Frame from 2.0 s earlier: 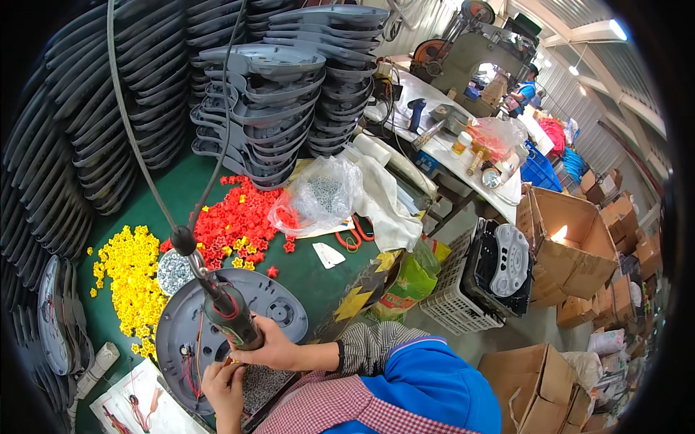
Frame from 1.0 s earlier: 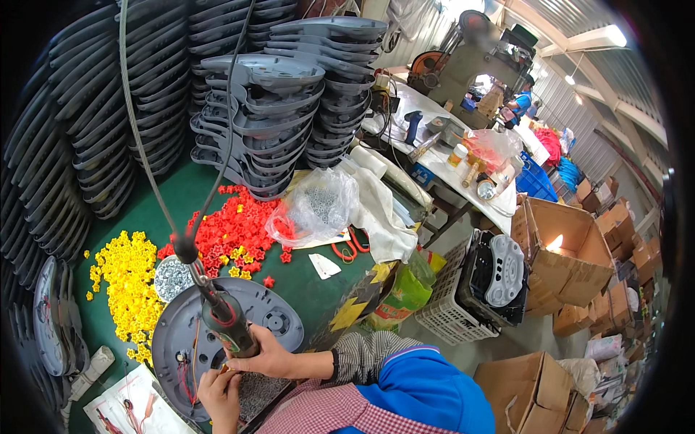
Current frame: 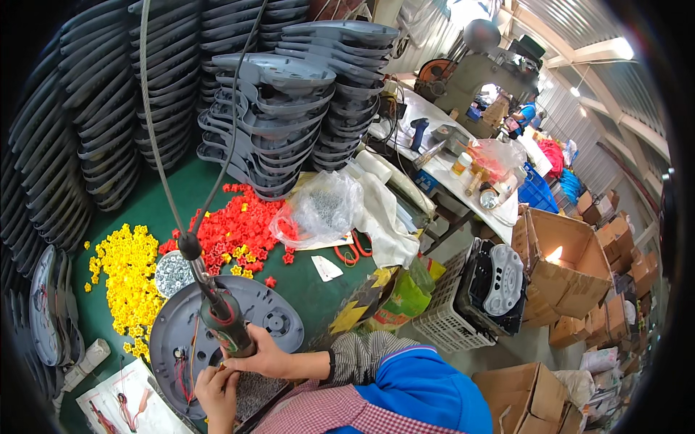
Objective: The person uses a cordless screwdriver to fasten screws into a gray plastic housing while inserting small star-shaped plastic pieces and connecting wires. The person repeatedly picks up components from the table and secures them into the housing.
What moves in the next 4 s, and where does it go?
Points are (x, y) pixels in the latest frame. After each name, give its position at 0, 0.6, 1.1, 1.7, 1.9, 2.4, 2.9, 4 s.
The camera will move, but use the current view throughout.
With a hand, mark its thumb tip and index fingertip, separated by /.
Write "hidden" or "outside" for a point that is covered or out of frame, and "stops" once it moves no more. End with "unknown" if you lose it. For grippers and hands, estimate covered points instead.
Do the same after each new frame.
dark green electric screwdriver: (225, 320) (223, 323) (226, 318) (227, 321) (241, 313) (251, 322) (250, 312) (261, 309)
orange circuit board with wires and speaker: (221, 367) (220, 367) (221, 365) (222, 367) (225, 367) (238, 363) (225, 358) (218, 341)
left hand: (234, 376)/(229, 372) (234, 374)/(227, 372) (235, 375)/(228, 372) (235, 375)/(229, 371) (235, 376)/(231, 372) (250, 374)/(241, 372) (237, 370)/(226, 368) (215, 360)/(209, 358)
right hand: (226, 363)/(217, 331) (225, 363)/(219, 336) (228, 363)/(217, 326) (228, 365)/(218, 324) (229, 360)/(224, 334) (246, 347)/(222, 285) (246, 346)/(224, 288) (257, 360)/(232, 324)

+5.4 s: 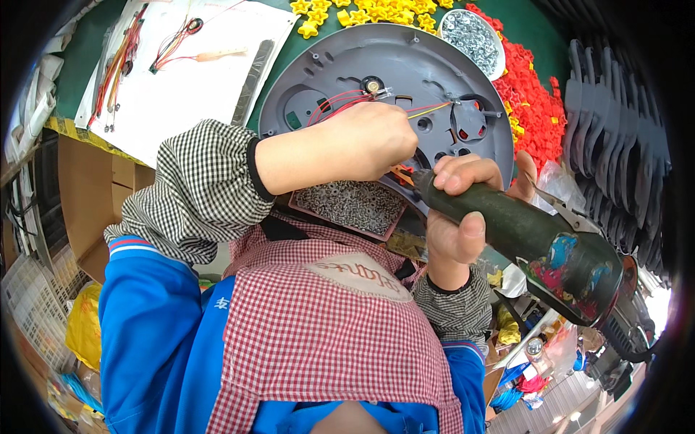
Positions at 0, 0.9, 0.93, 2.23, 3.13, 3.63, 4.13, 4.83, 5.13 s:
dark green electric screwdriver: (527, 239) (542, 232) (544, 232) (542, 262) (536, 265) (539, 260) (525, 261) (520, 254) (520, 251)
orange circuit board with wires and speaker: (402, 174) (404, 176) (405, 177) (398, 175) (333, 139) (405, 179) stops
left hand: (382, 161)/(379, 157) (402, 166)/(404, 154) (402, 167)/(404, 155) (381, 154)/(376, 145) (404, 195)/(411, 183) (389, 169)/(392, 157) (394, 161)/(389, 153) stops
right hand: (471, 219)/(526, 138) (531, 250)/(568, 155) (533, 251)/(569, 156) (521, 282)/(566, 195) (533, 317)/(588, 206) (534, 298)/(579, 205) (504, 282)/(555, 195) (499, 274)/(547, 185) (500, 271)/(549, 186)

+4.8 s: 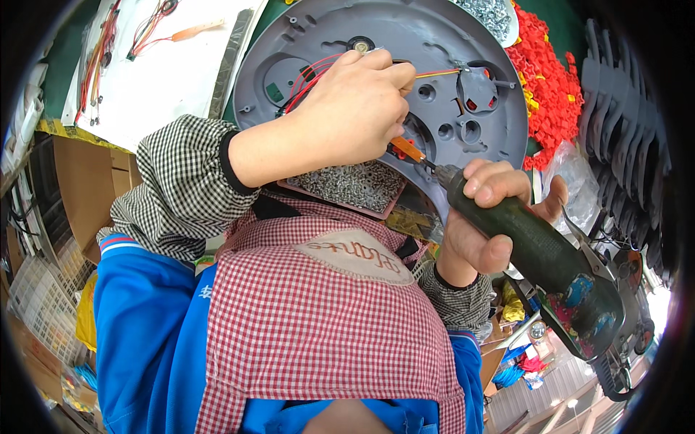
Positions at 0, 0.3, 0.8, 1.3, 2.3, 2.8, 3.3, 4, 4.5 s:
dark green electric screwdriver: (532, 252) (533, 248) (531, 248) (524, 264) (556, 248) (521, 231) (515, 273) (540, 281) (523, 222)
orange circuit board with wires and speaker: (406, 149) (406, 148) (406, 149) (406, 149) (408, 154) (394, 143) (398, 146) (398, 146) (383, 140)
left hand: (393, 130)/(385, 121) (393, 130)/(385, 123) (394, 129)/(385, 122) (393, 130)/(385, 122) (392, 163)/(399, 149) (377, 124)/(376, 116) (362, 193)/(371, 181) (372, 198)/(381, 185) (354, 160)/(364, 123)
right hand: (507, 274)/(568, 173) (508, 271)/(569, 175) (508, 271)/(568, 171) (479, 269)/(564, 172) (543, 316)/(608, 170) (458, 229)/(540, 106) (487, 324)/(557, 188) (522, 345)/(596, 203) (486, 270)/(563, 113)

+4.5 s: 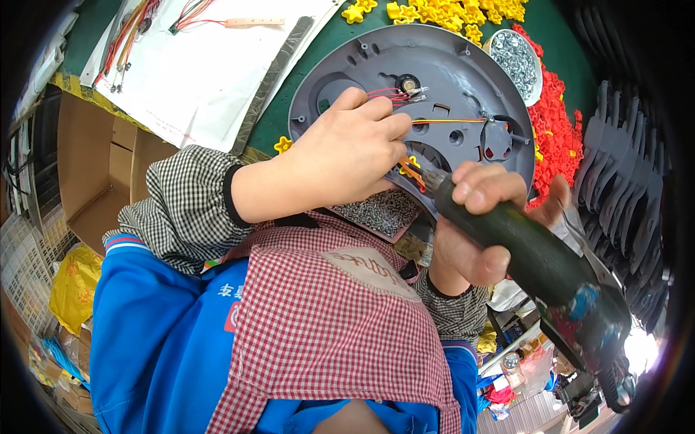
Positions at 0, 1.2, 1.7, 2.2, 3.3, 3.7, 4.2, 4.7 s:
dark green electric screwdriver: (530, 258) (624, 160) (589, 272) (580, 283) (579, 285) (572, 277) (588, 278) (585, 280)
orange circuit board with wires and speaker: (410, 170) (421, 201) (435, 184) stops
left hand: (380, 184)/(397, 151) (472, 193)/(483, 185) (470, 182)/(477, 173) (490, 182)/(499, 169) (480, 181)/(488, 172) (469, 172)/(478, 166) (505, 61)/(504, 53) (508, 60)/(503, 57)
right hand: (502, 292)/(571, 179) (612, 131)/(630, 119) (585, 287)/(616, 240) (569, 297)/(603, 247) (570, 291)/(601, 236) (554, 258)/(586, 221) (570, 278)/(609, 225) (574, 274)/(605, 222)

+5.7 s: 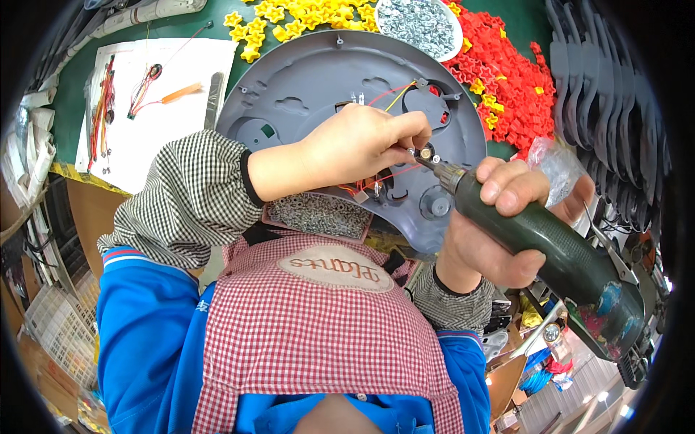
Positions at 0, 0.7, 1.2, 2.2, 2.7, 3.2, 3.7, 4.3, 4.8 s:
dark green electric screwdriver: (548, 252) (546, 227) (541, 210) (570, 208) stops
orange circuit board with wires and speaker: (356, 184) (356, 184) (356, 184) (354, 190) (345, 180) (340, 180) (339, 177) (343, 175) (347, 181)
left hand: (407, 163)/(412, 144) (393, 145)/(398, 132) (384, 133)/(391, 129) (375, 163)/(372, 160) (334, 143)/(327, 130) (329, 155)/(320, 138) (324, 188)/(321, 115) (336, 192)/(336, 126) (345, 199)/(347, 132)
right hand: (533, 294)/(589, 175) (516, 227)/(569, 133) (506, 205)/(559, 116) (361, 142)/(365, 125) (374, 132)/(360, 114) (343, 141)/(341, 131) (360, 134)/(344, 123) (387, 129)/(375, 110) (406, 162)/(401, 152)

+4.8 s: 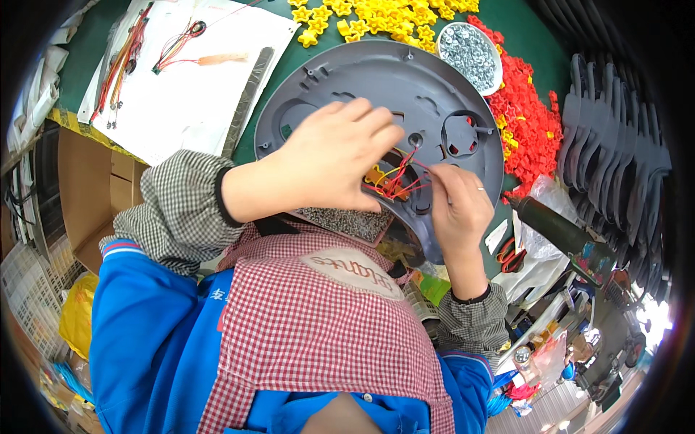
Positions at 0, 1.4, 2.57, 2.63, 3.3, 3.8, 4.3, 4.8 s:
empty gray plastic housing: hidden hidden hidden hidden outside outside (416, 139) (416, 139)
small stack of gray plastic housings: hidden hidden (646, 166) (650, 168) (529, 14) (536, 16) (534, 9) (534, 9)
left hand: (373, 200)/(389, 138) outside (360, 26)/(375, 13) (394, 18)/(415, 3) outside outside (301, 183)/(315, 173) (305, 45)/(301, 37)
right hand: (434, 177)/(434, 167) (597, 149)/(611, 134) (629, 224)/(631, 210) (633, 229)/(635, 209) (590, 92)/(579, 70) (584, 91)/(578, 77) (531, 231)/(519, 224) (501, 206)/(504, 194)

